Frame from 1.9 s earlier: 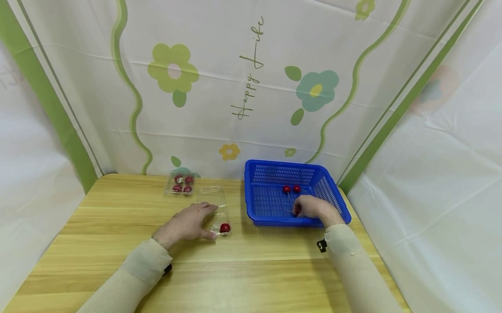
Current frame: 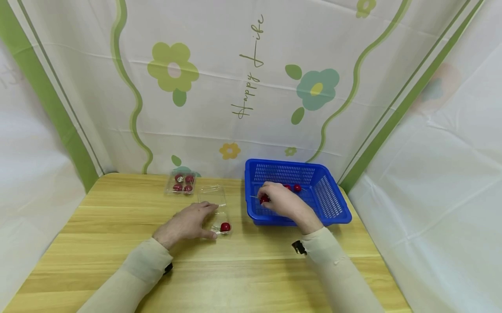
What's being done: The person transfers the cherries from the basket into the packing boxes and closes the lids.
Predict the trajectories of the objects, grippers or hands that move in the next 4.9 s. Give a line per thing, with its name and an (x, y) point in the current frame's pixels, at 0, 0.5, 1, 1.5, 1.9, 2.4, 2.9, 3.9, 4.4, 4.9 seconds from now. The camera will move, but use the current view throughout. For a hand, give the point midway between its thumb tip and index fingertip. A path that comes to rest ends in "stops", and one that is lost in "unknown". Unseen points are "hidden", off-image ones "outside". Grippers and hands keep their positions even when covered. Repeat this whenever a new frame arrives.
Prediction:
red cherry: (264, 198) (256, 197) (242, 202) (232, 209) (226, 214) hidden hidden hidden (221, 221) (221, 221)
right hand: (260, 205) (250, 204) (236, 208) (227, 215) (222, 220) (217, 225) (218, 228) (219, 236) (225, 212) (246, 194)

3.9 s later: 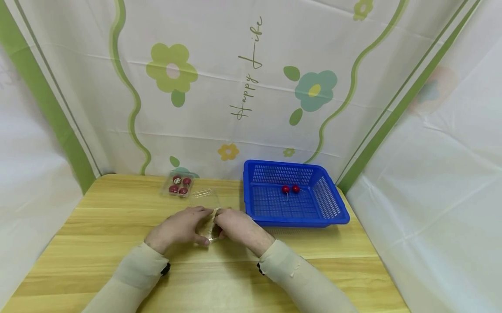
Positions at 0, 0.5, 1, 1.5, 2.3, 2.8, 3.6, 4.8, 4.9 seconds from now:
red cherry: (285, 189) (285, 189) (285, 189) (285, 189) (285, 189) (285, 190) (284, 190) (276, 184) (273, 183)
right hand: (218, 237) (224, 213) (245, 194) (263, 187) (277, 187) (280, 193) (284, 195) (274, 186) (272, 186)

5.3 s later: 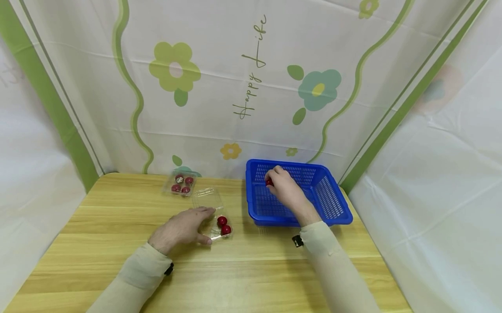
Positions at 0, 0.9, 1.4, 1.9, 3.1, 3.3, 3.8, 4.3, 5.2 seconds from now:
red cherry: (269, 182) (251, 185) (235, 196) (224, 206) (211, 225) stops
right hand: (266, 184) (247, 188) (231, 199) (221, 209) (217, 213) (224, 204) (243, 192) (260, 187) (283, 184)

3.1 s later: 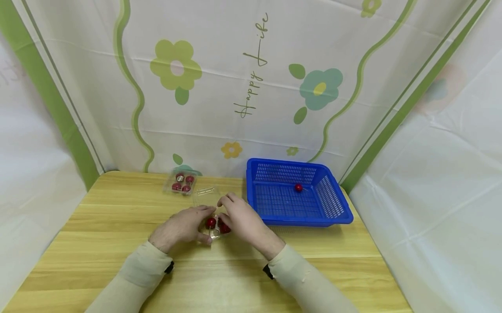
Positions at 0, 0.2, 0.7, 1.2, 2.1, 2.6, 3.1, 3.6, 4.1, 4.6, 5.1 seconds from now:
red cherry: (299, 187) (299, 187) (299, 187) (299, 187) hidden hidden (298, 188) (298, 191) (295, 192) (289, 190) (280, 188)
right hand: (217, 212) (225, 203) (244, 191) (261, 186) (283, 183) (292, 185) (294, 190) (295, 195) (293, 197) (286, 195) (277, 193)

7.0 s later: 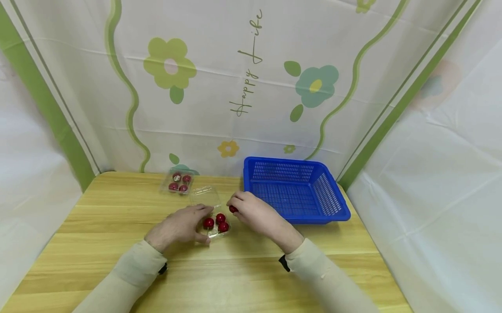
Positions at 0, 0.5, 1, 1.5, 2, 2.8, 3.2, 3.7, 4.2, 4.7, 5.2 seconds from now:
red cherry: (233, 208) (221, 217) (210, 226) (210, 233) stops
right hand: (229, 211) (219, 221) (210, 228) (216, 232) (224, 237) (225, 240) (225, 240) (225, 240) (225, 240) (225, 238) (227, 236)

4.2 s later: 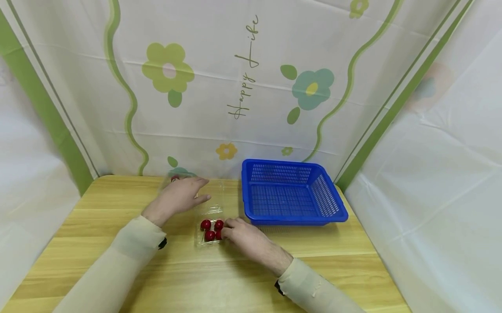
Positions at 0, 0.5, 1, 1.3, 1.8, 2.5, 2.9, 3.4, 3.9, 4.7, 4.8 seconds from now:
left hand: (207, 189) (207, 198) (210, 218) (210, 227) (207, 233) (205, 236) (206, 237) (201, 229) (198, 223) stops
right hand: (224, 242) (223, 240) (226, 238) (229, 240) (231, 240) (225, 231) (224, 226) stops

